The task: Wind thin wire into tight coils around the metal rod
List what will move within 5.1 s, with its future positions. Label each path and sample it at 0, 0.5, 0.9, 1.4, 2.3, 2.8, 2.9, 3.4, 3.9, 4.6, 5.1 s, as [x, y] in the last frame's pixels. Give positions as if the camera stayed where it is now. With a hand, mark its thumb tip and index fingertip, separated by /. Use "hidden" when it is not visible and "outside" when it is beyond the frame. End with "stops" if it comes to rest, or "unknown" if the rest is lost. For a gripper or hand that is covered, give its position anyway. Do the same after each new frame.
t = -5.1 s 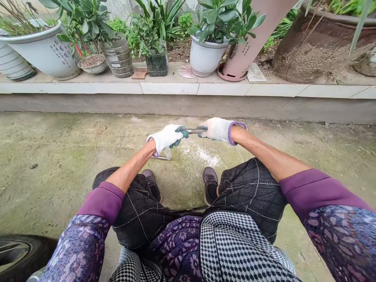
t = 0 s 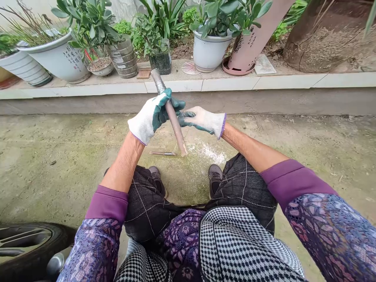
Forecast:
metal rod with wire coil: [170, 111] [167, 123] [168, 113] [185, 98] [196, 103] [198, 101] [195, 104] [201, 137] [199, 132] [195, 113] [195, 116]
thin silver wire: [161, 86] [174, 103] [164, 93] [174, 91] [187, 96] [191, 98] [188, 99] [191, 138] [190, 134] [187, 112] [187, 113]
left hand: [168, 94]/[173, 101] [179, 113]/[178, 117] [175, 99]/[174, 102] [190, 92]/[188, 95] [191, 113]/[193, 110] [186, 116]/[187, 116] [186, 118]/[187, 118] [186, 134]/[192, 134] [189, 133]/[192, 133] [190, 124]/[193, 124] [187, 125]/[190, 126]
right hand: [178, 123]/[180, 127] [187, 125]/[188, 128] [182, 116]/[182, 113] [189, 110]/[189, 102] [192, 112]/[198, 113] [195, 110]/[200, 111] [192, 113]/[197, 116] [204, 143]/[206, 143] [203, 137]/[205, 136] [196, 120]/[200, 121] [192, 124]/[196, 126]

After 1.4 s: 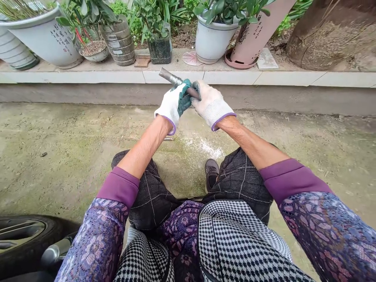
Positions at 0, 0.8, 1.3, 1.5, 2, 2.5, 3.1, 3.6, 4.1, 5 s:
metal rod with wire coil: [187, 89] [199, 94] [201, 92] [198, 95] [202, 130] [199, 125] [196, 105] stops
thin silver wire: [176, 81] [189, 86] [193, 88] [190, 89] [192, 131] [190, 127] [188, 104] [188, 105] [193, 126] [188, 103]
left hand: [193, 82]/[190, 85] [193, 105]/[195, 101] [187, 107]/[189, 108] [187, 110]/[188, 110] [186, 127]/[192, 127] [189, 126]/[192, 126] [191, 116]/[193, 116] [187, 118]/[190, 119] [187, 125]/[191, 125] [191, 119]/[195, 120]
right hand: [190, 102]/[191, 93] [194, 103]/[200, 104] [197, 101]/[202, 103] [195, 104]/[199, 107] [205, 137]/[206, 136] [203, 131]/[204, 130] [197, 113]/[200, 114] [193, 116]/[197, 118] unknown

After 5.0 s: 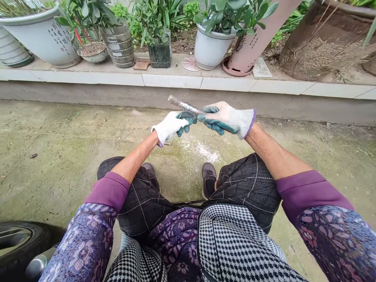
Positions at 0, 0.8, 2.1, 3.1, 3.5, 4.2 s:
metal rod with wire coil: [197, 112] hidden [202, 125] [200, 109] [205, 105] [207, 97]
thin silver wire: [188, 108] [192, 129] [195, 126] [191, 106] [196, 100] [197, 92]
left hand: [190, 123]/[194, 124] [184, 132]/[189, 131] [187, 128]/[190, 128] [187, 116]/[190, 116] [190, 117]/[195, 119] [188, 116]/[190, 116]

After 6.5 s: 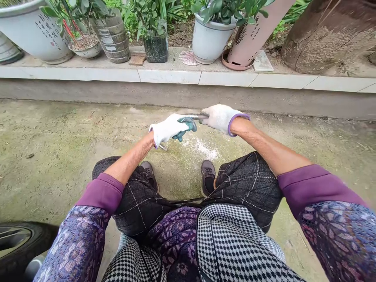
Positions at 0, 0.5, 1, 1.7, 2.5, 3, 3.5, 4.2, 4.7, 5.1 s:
metal rod with wire coil: [200, 117] [199, 110] [200, 122] [196, 118] [199, 108] [196, 114] [198, 131] [194, 100] [198, 128] [197, 111]
thin silver wire: [193, 118] [190, 107] [193, 123] [185, 116] [191, 107] [186, 113] [189, 133] [185, 95] [190, 130] [189, 111]
left hand: [190, 128]/[195, 130] [183, 125]/[187, 126] [184, 126]/[185, 130] [177, 119]/[182, 119] [184, 119]/[190, 116] [181, 118]/[185, 117] [181, 130]/[188, 130] [184, 115]/[186, 114] [181, 125]/[186, 126] [184, 124]/[189, 124]
right hand: [203, 123]/[204, 122] [196, 120]/[197, 120] [203, 127]/[204, 126] [193, 127]/[192, 126] [200, 115]/[200, 113] [193, 124]/[193, 122] [203, 135]/[203, 135] [189, 109]/[192, 110] [205, 132]/[206, 132] [199, 117]/[199, 116]

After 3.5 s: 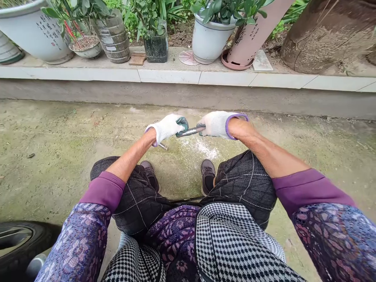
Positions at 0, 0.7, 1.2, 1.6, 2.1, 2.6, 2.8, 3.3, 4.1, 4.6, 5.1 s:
metal rod with wire coil: [197, 130] [194, 100] [198, 127] [197, 110] [196, 120] [198, 112] [199, 109] [197, 97] [197, 117] [197, 106] [196, 105]
thin silver wire: [189, 132] [184, 95] [189, 129] [188, 111] [186, 121] [192, 124] [190, 108] [189, 96] [190, 118] [188, 102] [189, 130]
left hand: [181, 130]/[187, 129] [183, 115]/[186, 114] [181, 124]/[186, 125] [183, 123]/[189, 123] [180, 122]/[184, 123] [181, 126]/[185, 128] [182, 122]/[190, 122] [179, 121]/[186, 120] [180, 124]/[183, 127] [178, 120]/[184, 120] [179, 128]/[183, 129]
right hand: [203, 134]/[203, 134] [189, 109]/[192, 109] [205, 131]/[206, 131] [199, 117]/[198, 115] [195, 130]/[194, 127] unknown

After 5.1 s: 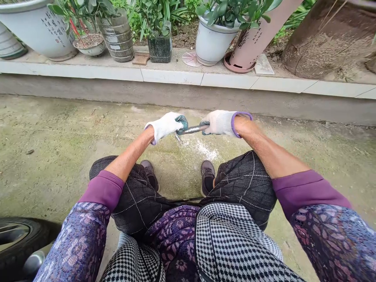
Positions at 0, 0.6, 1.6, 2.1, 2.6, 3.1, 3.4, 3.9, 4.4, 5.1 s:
metal rod with wire coil: [199, 105] [199, 104] [204, 95] [206, 93] [199, 124] [197, 99] [197, 98] [202, 123] [199, 118] [207, 100]
thin silver wire: [192, 130] [189, 103] [193, 92] [197, 88] [193, 126] [188, 96] [187, 95] [191, 123] [192, 118] [198, 98]
left hand: [181, 128]/[186, 129] [188, 119]/[189, 120] [193, 111]/[199, 111] [187, 120]/[192, 121] [184, 131]/[187, 133] [187, 117]/[192, 119] [186, 124]/[193, 125] [182, 122]/[185, 123] [186, 129]/[191, 130] [183, 115]/[189, 114]

